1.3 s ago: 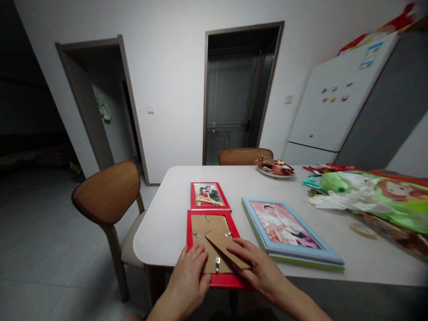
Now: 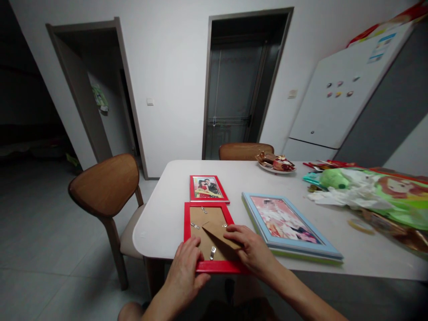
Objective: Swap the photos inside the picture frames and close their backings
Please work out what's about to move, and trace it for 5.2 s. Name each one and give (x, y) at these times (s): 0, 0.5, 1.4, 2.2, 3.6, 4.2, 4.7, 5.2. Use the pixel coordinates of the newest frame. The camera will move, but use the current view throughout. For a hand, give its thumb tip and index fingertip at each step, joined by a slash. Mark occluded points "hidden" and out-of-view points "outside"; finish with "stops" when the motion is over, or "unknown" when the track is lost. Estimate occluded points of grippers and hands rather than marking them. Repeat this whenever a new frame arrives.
left hand: (204, 279)/(204, 266) (203, 281)/(206, 269) (196, 278)/(201, 269) (200, 284)/(201, 273) (207, 281)/(204, 261) (208, 280)/(205, 259) (206, 278)/(205, 261) (206, 278)/(206, 257)
right hand: (241, 250)/(222, 239) (243, 253)/(222, 240) (235, 238)/(232, 221) (224, 229)/(217, 221) (240, 256)/(230, 240) (228, 232)/(224, 236) (217, 264)/(210, 263) (218, 278)/(211, 269)

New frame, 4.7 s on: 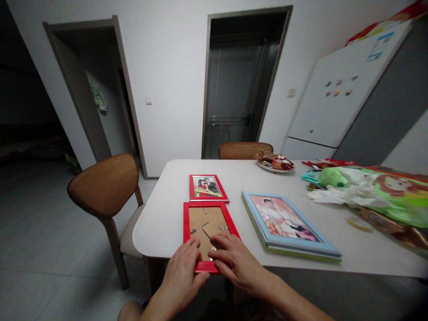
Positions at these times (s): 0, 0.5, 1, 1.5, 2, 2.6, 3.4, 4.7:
red picture frame with purple wedding photo: (212, 235) (212, 234) (212, 235) (211, 234) (211, 235) (212, 228) (286, 207) (286, 217)
red picture frame for colorful couple photo: (207, 187) (207, 187) (207, 187) (207, 187) (207, 187) (207, 187) (207, 187) (211, 212)
photo of couple in red dress and dark suit: (207, 186) (207, 186) (207, 186) (207, 186) (207, 186) (207, 186) (207, 186) (211, 210)
left hand: (206, 274)/(205, 258) (206, 274)/(206, 254) (203, 274)/(204, 249) (202, 273)/(203, 245) (203, 276)/(204, 257) (205, 265)/(211, 247) (275, 230)/(262, 206) (215, 251)/(213, 222)
right hand: (217, 261)/(210, 259) (218, 274)/(211, 266) (195, 231)/(193, 233) (195, 225)/(195, 228) (202, 206)/(204, 203) (236, 209)/(232, 206) (305, 207)/(299, 199) (221, 236)/(209, 227)

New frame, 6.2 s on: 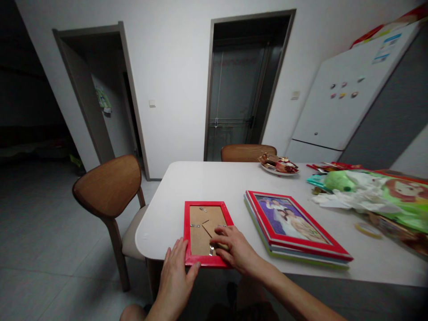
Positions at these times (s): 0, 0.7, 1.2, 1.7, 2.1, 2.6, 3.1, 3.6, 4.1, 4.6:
brown backing board with stand: (209, 230) (210, 230) (210, 230) (209, 230) (205, 231) (206, 228) (204, 216) (167, 228) (159, 229) (159, 229)
photo of couple in red dress and dark suit: hidden hidden hidden hidden hidden hidden hidden (212, 228) (213, 226) (189, 217)
left hand: (194, 262)/(188, 241) (200, 265)/(203, 243) (200, 266)/(203, 244) (199, 267)/(202, 242) (201, 269)/(203, 244) (200, 264)/(205, 246) (197, 233)/(194, 220) (154, 231)/(153, 226) (197, 244)/(196, 226) (186, 223)/(181, 208)
right hand: (218, 249)/(210, 244) (224, 227)/(219, 222) (226, 223)/(223, 225) (191, 223)/(192, 226) (201, 213)/(200, 212) (211, 235)/(212, 228) (212, 224)/(209, 213) (234, 230)/(231, 217) (232, 229)/(234, 209) (229, 224)/(231, 207)

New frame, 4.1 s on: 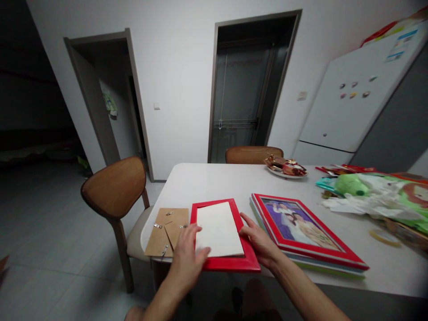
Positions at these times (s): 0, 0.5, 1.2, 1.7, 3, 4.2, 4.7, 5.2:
red picture frame for colorful couple photo: (220, 232) (220, 231) (220, 236) (221, 235) (221, 235) (221, 235) (221, 235) (212, 230)
brown backing board with stand: (168, 232) (168, 232) (168, 232) (168, 232) (168, 232) (173, 231) (222, 232) (212, 228)
photo of couple in red dress and dark suit: (218, 229) (194, 219) (189, 231) (188, 230) (221, 230) (222, 231) (222, 231) hidden
left hand: (203, 246)/(202, 229) (191, 226)/(187, 210) (167, 246)/(166, 234) (192, 257)/(195, 232) (210, 258)/(212, 241) (167, 253)/(164, 238) (218, 258)/(220, 249) (213, 258)/(213, 257)
right hand: (238, 232)/(239, 212) (235, 227)/(237, 210) (240, 233)/(237, 222) (202, 228)/(203, 212) (231, 220)/(224, 214) (187, 248)/(183, 225) (245, 248)/(235, 235) (230, 244)/(223, 233)

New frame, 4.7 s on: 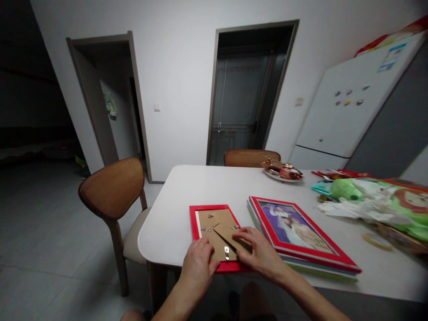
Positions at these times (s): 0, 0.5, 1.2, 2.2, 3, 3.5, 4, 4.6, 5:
red picture frame for colorful couple photo: (217, 235) (209, 231) (208, 234) (211, 235) (209, 237) (209, 237) (208, 237) (209, 219) (266, 212)
brown backing board with stand: (220, 234) (210, 229) (208, 232) (210, 234) (209, 235) (207, 236) (207, 236) (210, 218) hidden
photo of couple in red dress and dark suit: (199, 223) hidden hidden hidden hidden hidden hidden hidden (292, 210)
left hand: (215, 260)/(217, 251) (210, 260)/(211, 258) (207, 271)/(205, 251) (204, 271)/(203, 250) (204, 273)/(204, 247) (204, 277)/(201, 247) (203, 277)/(202, 249) (205, 247)/(204, 233) (253, 225)/(233, 207)
right hand: (243, 250)/(232, 237) (227, 246)/(220, 235) (213, 262)/(208, 262) (224, 225)/(221, 229) (193, 225)/(194, 231) (202, 216)/(201, 220) (203, 208)/(205, 206) (233, 225)/(228, 222) (270, 216)/(259, 206)

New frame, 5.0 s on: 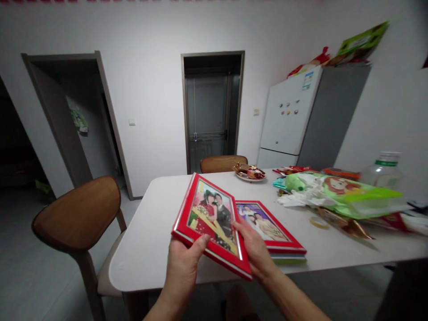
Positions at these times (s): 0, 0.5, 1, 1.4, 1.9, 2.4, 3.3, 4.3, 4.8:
red picture frame with purple wedding photo: (265, 224) (265, 224) (252, 241) (196, 223) (180, 205) stops
red picture frame for colorful couple photo: (213, 219) (263, 217) (248, 221) (194, 207) (183, 204) (183, 204) (185, 205) (193, 285) (195, 267)
brown backing board with stand: hidden hidden hidden hidden hidden hidden hidden (193, 279) (194, 265)
photo of couple in red dress and dark suit: (213, 218) (263, 216) (247, 220) (192, 204) (177, 201) (177, 201) (184, 204) hidden hidden
light blue picture frame: (284, 257) (284, 257) (258, 252) (197, 231) (173, 229) stops
green picture frame: (286, 261) (286, 261) (261, 256) (199, 234) (177, 234) (177, 234) (177, 234) (177, 234) hidden
left hand: (209, 233)/(196, 217) (248, 236)/(245, 228) (239, 248)/(232, 232) (181, 230)/(180, 215) (164, 218)/(163, 216) (185, 204)/(167, 181) (171, 220)/(179, 235) (214, 317)/(224, 286) (225, 300)/(224, 275)
right hand: (230, 220)/(223, 212) (271, 213)/(266, 208) (268, 226)/(263, 229) (210, 207)/(210, 207) (203, 202)/(205, 196) (179, 209)/(186, 179) (185, 224)/(183, 216) (217, 251)/(201, 250) (216, 253)/(208, 238)

